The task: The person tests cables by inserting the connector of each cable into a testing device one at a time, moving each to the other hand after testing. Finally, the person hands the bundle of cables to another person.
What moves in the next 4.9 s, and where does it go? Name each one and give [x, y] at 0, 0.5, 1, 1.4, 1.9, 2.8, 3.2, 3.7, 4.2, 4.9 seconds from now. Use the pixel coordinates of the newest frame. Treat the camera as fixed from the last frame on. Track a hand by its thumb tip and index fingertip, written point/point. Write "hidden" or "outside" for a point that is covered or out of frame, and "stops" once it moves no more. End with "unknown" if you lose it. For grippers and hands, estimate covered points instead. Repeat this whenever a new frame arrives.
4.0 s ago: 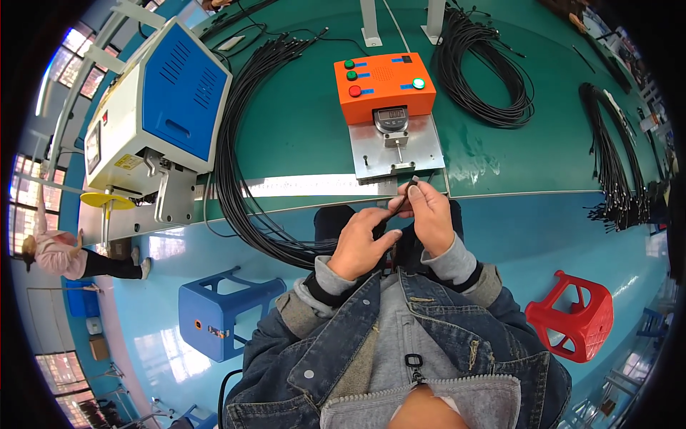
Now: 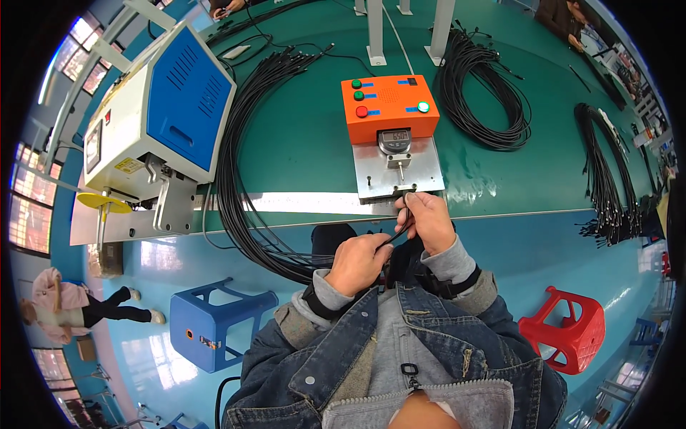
bundle of black cables: [229, 188] [229, 188] [229, 188] [229, 188] [229, 188] [248, 205] [269, 225] [281, 218] [207, 166] [112, 76]

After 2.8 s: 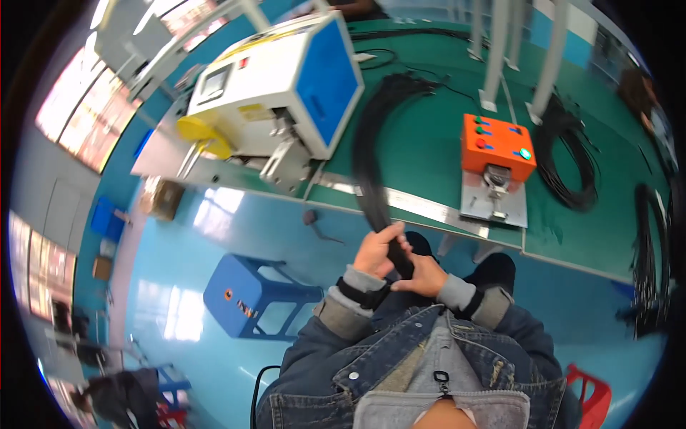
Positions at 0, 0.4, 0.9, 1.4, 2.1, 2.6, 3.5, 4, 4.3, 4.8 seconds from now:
bundle of black cables: [371, 188] [390, 209] [408, 204] [376, 134] [370, 23] [382, 64] [399, 78] [409, 53] [597, 103] hidden
left hand: [395, 223]/[397, 230] [418, 238]/[423, 240] [401, 202]/[419, 210] [377, 68]/[395, 80] outside [522, 19]/[541, 50] [574, 51]/[590, 89] [579, 14]/[588, 59] outside/[470, 9] [219, 88]/[235, 99]
right hand: [395, 289]/[402, 257] [416, 293]/[420, 283] [427, 299]/[433, 287] [405, 304]/[406, 283] [355, 282]/[350, 262] [345, 277]/[345, 261] [335, 275]/[335, 251] [335, 269]/[334, 252] [303, 239]/[315, 234] unknown

